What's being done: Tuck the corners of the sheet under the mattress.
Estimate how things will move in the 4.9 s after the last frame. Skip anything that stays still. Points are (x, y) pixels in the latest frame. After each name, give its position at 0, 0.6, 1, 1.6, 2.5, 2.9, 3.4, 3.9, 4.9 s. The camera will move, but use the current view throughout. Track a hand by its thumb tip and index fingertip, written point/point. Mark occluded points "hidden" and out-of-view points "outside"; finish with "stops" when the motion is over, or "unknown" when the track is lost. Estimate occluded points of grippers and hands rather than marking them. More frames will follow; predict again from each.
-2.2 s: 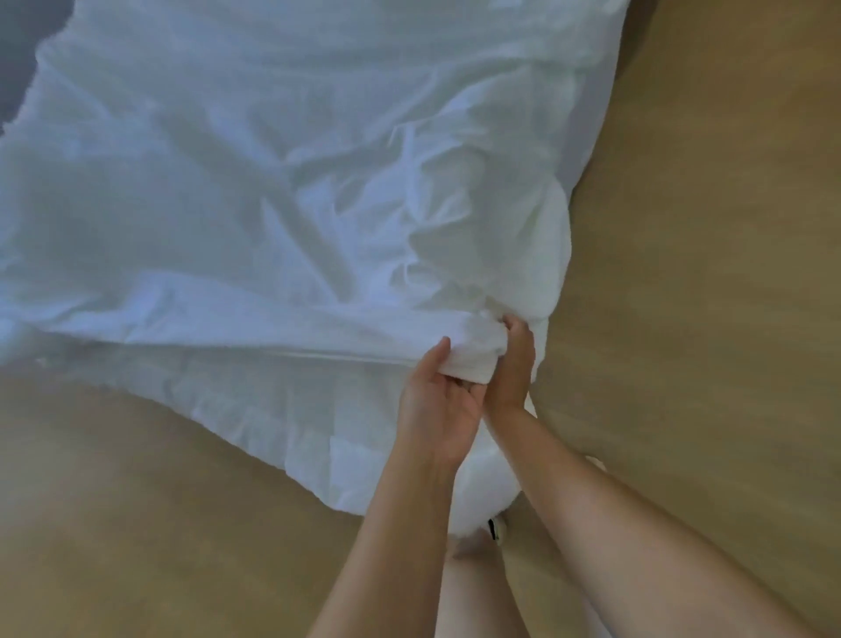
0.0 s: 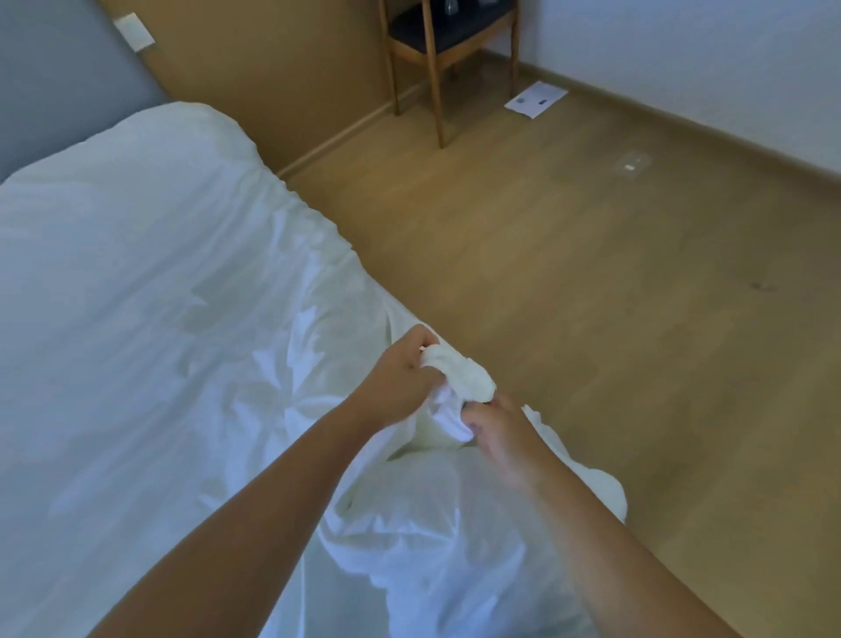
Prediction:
white duvet with cover: (184, 368) (186, 357) (172, 373) (156, 370) (139, 383) (137, 387) (131, 387) (133, 394) (304, 430)
left hand: (441, 369)/(441, 362) (418, 343)/(426, 343) (440, 427)/(434, 413) (431, 377)/(429, 389) (445, 404)/(433, 381) (433, 361)/(443, 366) (412, 346)/(417, 333) (429, 368)/(414, 377) (528, 417)/(505, 389)
right hand: (458, 418)/(452, 417) (443, 380)/(431, 371) (474, 373)/(479, 365) (453, 380)/(451, 377) (488, 373)/(477, 367) (450, 389)/(460, 380) (448, 377)/(450, 355) (481, 376)/(482, 365) (535, 373)/(523, 373)

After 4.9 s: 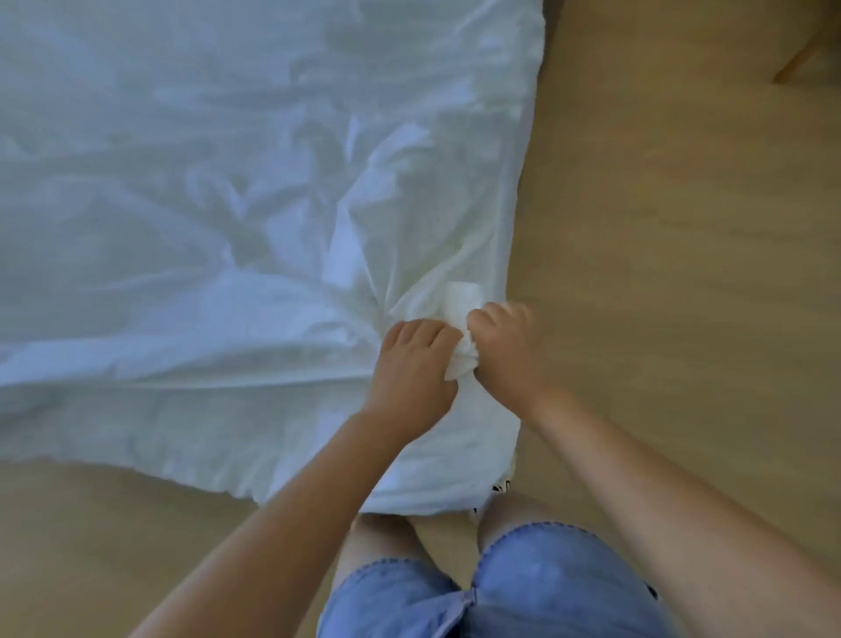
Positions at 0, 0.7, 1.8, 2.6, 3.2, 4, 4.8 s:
white duvet with cover: (263, 197) (349, 362) (131, 151) (46, 126) (131, 137) (163, 119) (173, 133)
left hand: (441, 378)/(452, 341) (458, 459)/(444, 467) (101, 314)/(142, 318) (244, 197)/(280, 185) (296, 249)/(318, 262) (302, 272)/(329, 286) (229, 305)/(238, 324)
right hand: (497, 359)/(481, 347) (481, 411)/(474, 403) (200, 386)/(247, 337) (237, 205)/(235, 196) (312, 258)/(310, 274) (296, 288)/(303, 310) (347, 255)/(340, 248)

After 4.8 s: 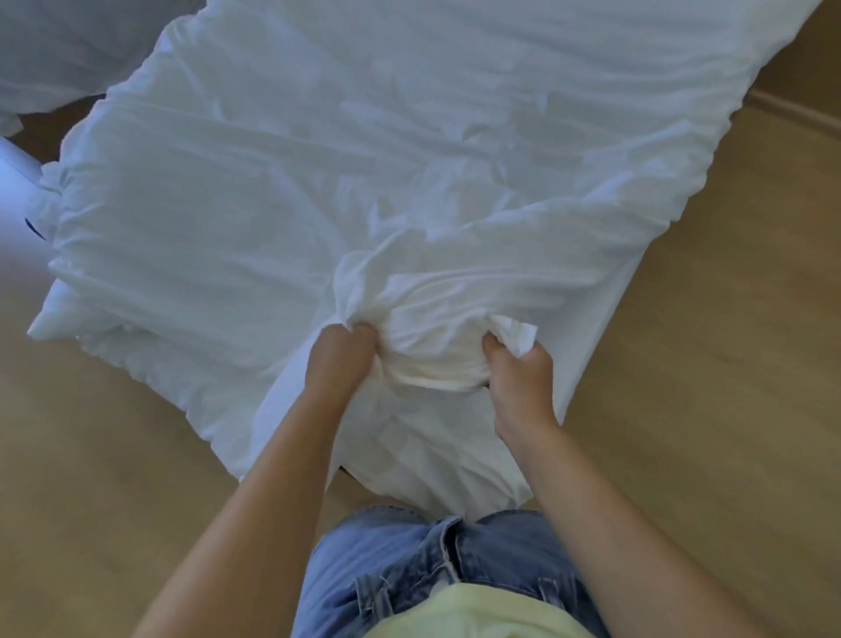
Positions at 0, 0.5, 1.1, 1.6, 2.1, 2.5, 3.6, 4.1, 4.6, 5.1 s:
white duvet with cover: (394, 184) (392, 167) (372, 169) (362, 174) (362, 196) (366, 204) (373, 302) (420, 356) (427, 369) (479, 384)
left hand: (367, 332)/(363, 346) (502, 309)/(484, 334) (403, 330)/(414, 316) (463, 377)/(421, 366) (425, 400)/(398, 372) (405, 418)/(429, 362) (428, 461)/(454, 452) (518, 530)/(524, 519) (377, 519)/(382, 535) (583, 551)/(560, 552)
right hand: (485, 334)/(485, 328) (505, 366)/(520, 359) (439, 393)/(458, 399) (397, 406)/(390, 418) (489, 409)/(532, 428) (402, 426)/(390, 437) (660, 579)/(661, 557) (631, 564)/(639, 564) (626, 585)/(629, 590) (657, 597)/(663, 588)

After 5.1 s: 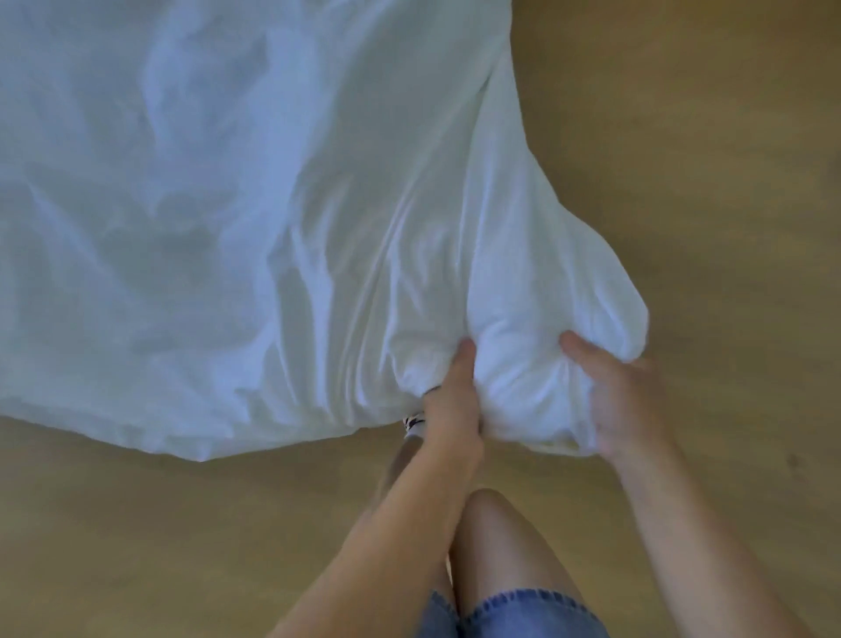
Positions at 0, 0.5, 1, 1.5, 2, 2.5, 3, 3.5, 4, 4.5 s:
white duvet with cover: (276, 197) (334, 191) (363, 167) (325, 148) (300, 88) (203, 101) (170, 22) (197, 109) (319, 156) (408, 196)
left hand: (478, 337)/(469, 356) (516, 325)/(485, 343) (532, 272)/(519, 288) (421, 203)/(381, 201) (312, 102)/(318, 123) (330, 125)/(297, 121) (173, 44)/(170, 57) (290, 132)/(288, 158) (443, 232)/(430, 243) (495, 271)/(479, 285)
right hand: (557, 342)/(562, 331) (542, 382)/(544, 374) (554, 263)/(560, 264) (492, 201)/(498, 199) (457, 187)/(445, 193) (380, 172)/(382, 168) (317, 164)/(383, 122) (317, 223)/(350, 205) (489, 250)/(498, 251) (547, 284)/(553, 296)

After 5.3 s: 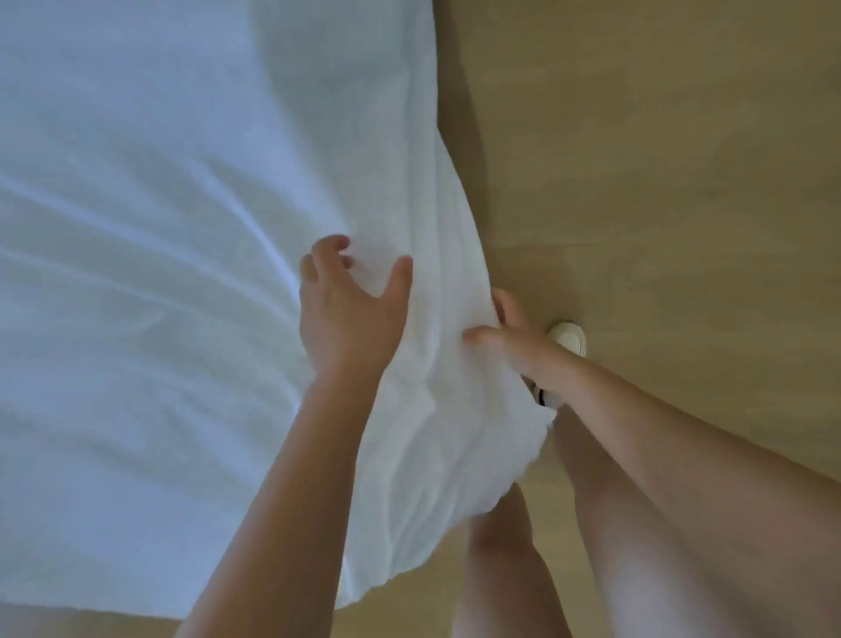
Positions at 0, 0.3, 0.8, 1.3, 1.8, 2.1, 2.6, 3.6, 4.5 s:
white duvet with cover: (223, 263) (149, 170) outside (27, 46) (62, 59) (175, 122) (187, 296) outside outside
left hand: (404, 256)/(350, 240) (330, 105)/(321, 140) outside/(223, 19) (63, 34)/(46, 105) outside/(186, 30) (411, 204)/(380, 148) (361, 462)/(341, 430) outside outside
right hand: (457, 331)/(475, 292) (396, 150)/(413, 169) (195, 75)/(213, 111) (250, 85)/(348, 109) (273, 7)/(270, 41) (474, 153)/(481, 183) (391, 407)/(413, 405) outside outside

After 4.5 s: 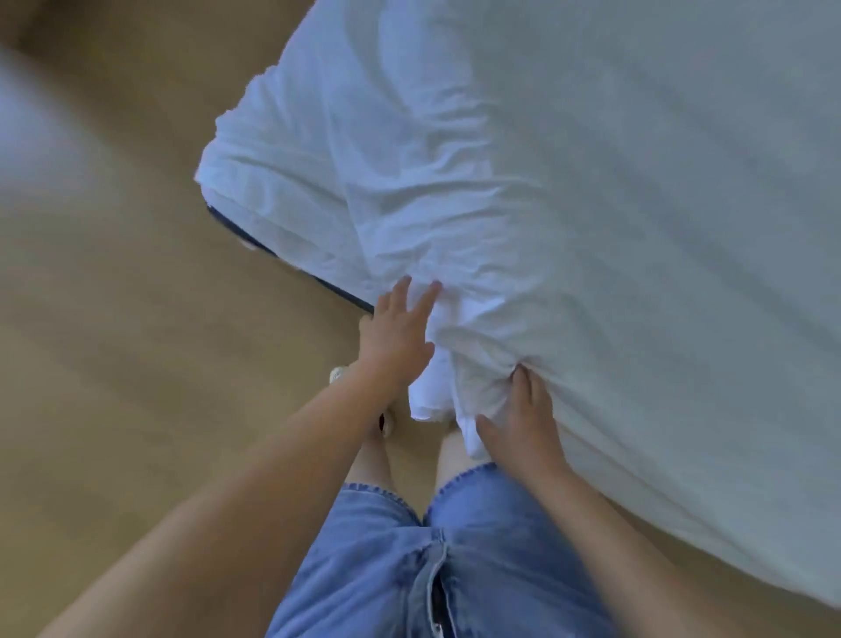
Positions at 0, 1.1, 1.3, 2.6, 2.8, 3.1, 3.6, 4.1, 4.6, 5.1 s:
white duvet with cover: (591, 224) (708, 89) (763, 46) outside outside outside outside outside outside outside
left hand: (427, 335)/(428, 275) (721, 100)/(683, 95) (792, 119)/(763, 83) outside outside outside outside outside outside outside
right hand: (481, 420)/(511, 373) (676, 128)/(621, 131) (564, 133)/(562, 191) outside outside outside outside outside outside outside

